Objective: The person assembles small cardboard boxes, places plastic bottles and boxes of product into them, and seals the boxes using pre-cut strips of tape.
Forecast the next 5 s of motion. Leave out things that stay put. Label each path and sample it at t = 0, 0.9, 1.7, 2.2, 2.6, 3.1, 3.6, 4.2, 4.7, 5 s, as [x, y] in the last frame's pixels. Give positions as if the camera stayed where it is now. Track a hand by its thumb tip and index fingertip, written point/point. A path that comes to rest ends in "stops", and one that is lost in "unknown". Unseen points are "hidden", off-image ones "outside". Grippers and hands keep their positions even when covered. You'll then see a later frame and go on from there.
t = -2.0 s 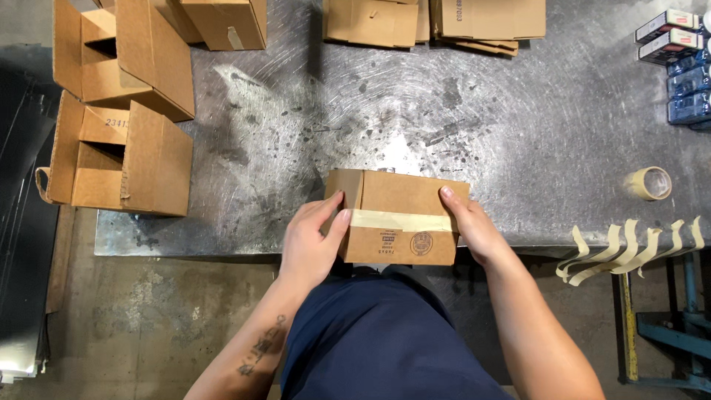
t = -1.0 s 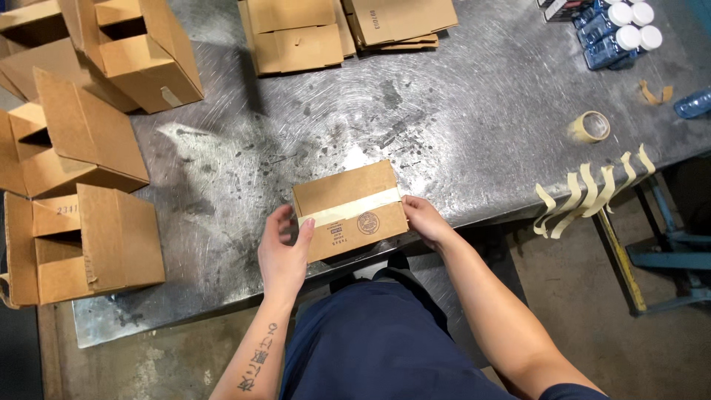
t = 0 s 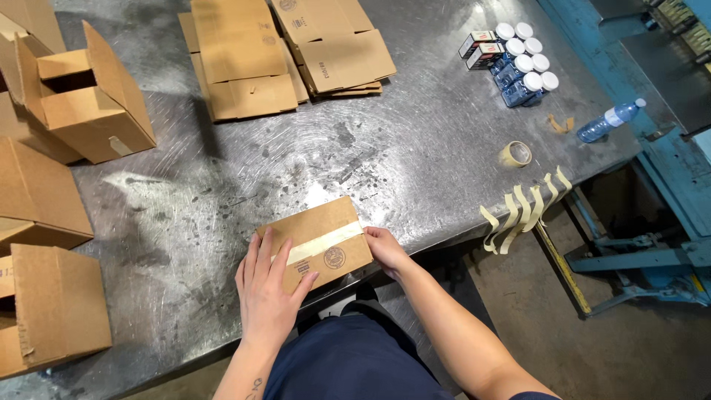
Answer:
small cardboard box with round stamp: [315, 244] [323, 229] [313, 244] [303, 252] [304, 259] [304, 259] [304, 259] [304, 259] [304, 259] [310, 253]
masking tape strip: [322, 242] hidden [245, 306] [522, 293] [542, 307] [523, 262] [485, 245] [479, 231] stops
left hand: [313, 274]/[289, 242] [317, 277]/[267, 236] [308, 264]/[272, 241] [288, 264]/[270, 250] [457, 281]/[449, 262] [515, 259]/[508, 262] [478, 226]/[468, 223] [485, 219]/[473, 220] [281, 340]/[280, 344] [295, 260]/[264, 271]
right hand: [354, 235]/[356, 243] [285, 305]/[284, 298] [287, 271]/[263, 250] [669, 303]/[692, 271] [540, 282]/[544, 268] [512, 267]/[509, 253] [484, 270]/[480, 272] [471, 318]/[472, 318] [426, 248]/[416, 240] [342, 240]/[350, 227]

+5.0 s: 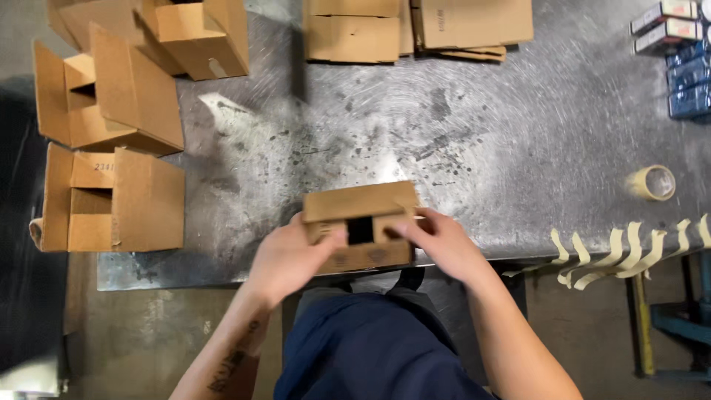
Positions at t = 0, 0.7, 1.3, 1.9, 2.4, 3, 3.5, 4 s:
small cardboard box with round stamp: [360, 227] [352, 190] [360, 179] outside stops
small cardboard box with torn flap: [202, 36] [202, 36] [202, 36] [202, 36] outside [336, 199] [349, 226] [359, 234]
small white and black product box with red logo: hidden hidden hidden hidden hidden [275, 187] [317, 238] [310, 243]
left hand: [342, 233]/[312, 230] [301, 253]/[285, 207] [344, 197]/[329, 170] [286, 196]/[281, 181] [219, 8]/outside [292, 238]/[301, 222] [325, 248]/[291, 216] [324, 241]/[287, 203]
right hand: [396, 228]/[410, 212] [382, 258]/[388, 218] [400, 164]/[400, 173] [349, 62]/[348, 64] [405, 244]/[400, 241] [357, 220]/[351, 214] [351, 257]/[354, 230] [368, 260]/[394, 236]

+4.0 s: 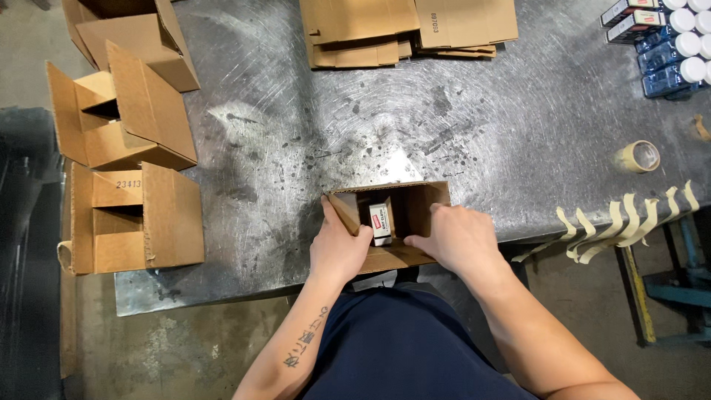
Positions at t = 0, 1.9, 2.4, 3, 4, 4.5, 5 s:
small cardboard box with torn flap: [389, 226] [387, 191] [387, 191] [368, 221] [403, 220] stops
small white and black product box with red logo: [380, 221] [625, 55] [633, 45] stops
right hand: [411, 245]/[431, 220] [648, 57]/[648, 41] [663, 52]/[658, 40] [468, 171]/[452, 185] [457, 241]/[457, 206] [446, 228]/[452, 196] [411, 253]/[414, 241]

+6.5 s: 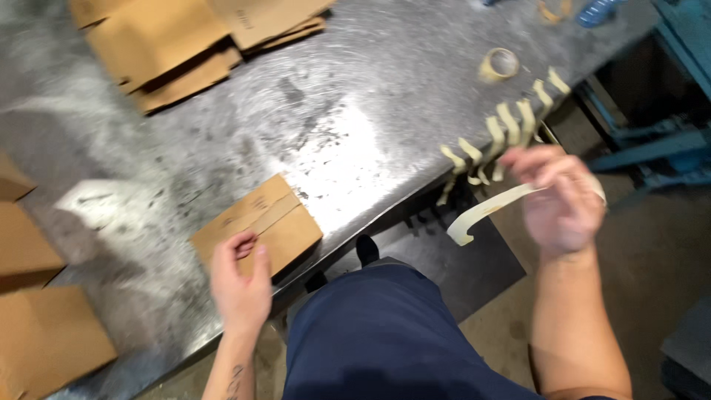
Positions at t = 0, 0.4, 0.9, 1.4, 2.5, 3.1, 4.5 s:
small cardboard box with torn flap: [258, 231] [259, 228] [258, 233] [254, 243] [254, 236] [290, 230] [260, 238]
masking tape strip: [494, 204] [441, 202] [430, 176] [446, 229] hidden hidden hidden
left hand: [262, 248]/[255, 235] [263, 245]/[257, 237] [257, 248]/[253, 240] [179, 281]/[170, 275] [225, 272]/[213, 251] [307, 287]/[237, 260] [213, 286]/[205, 267]
right hand: [553, 185]/[534, 186] [441, 184]/[436, 186] [433, 171]/[439, 169] [428, 193]/[438, 177] [323, 266]/[320, 239] [307, 262]/[330, 210] [280, 221]/[307, 194]

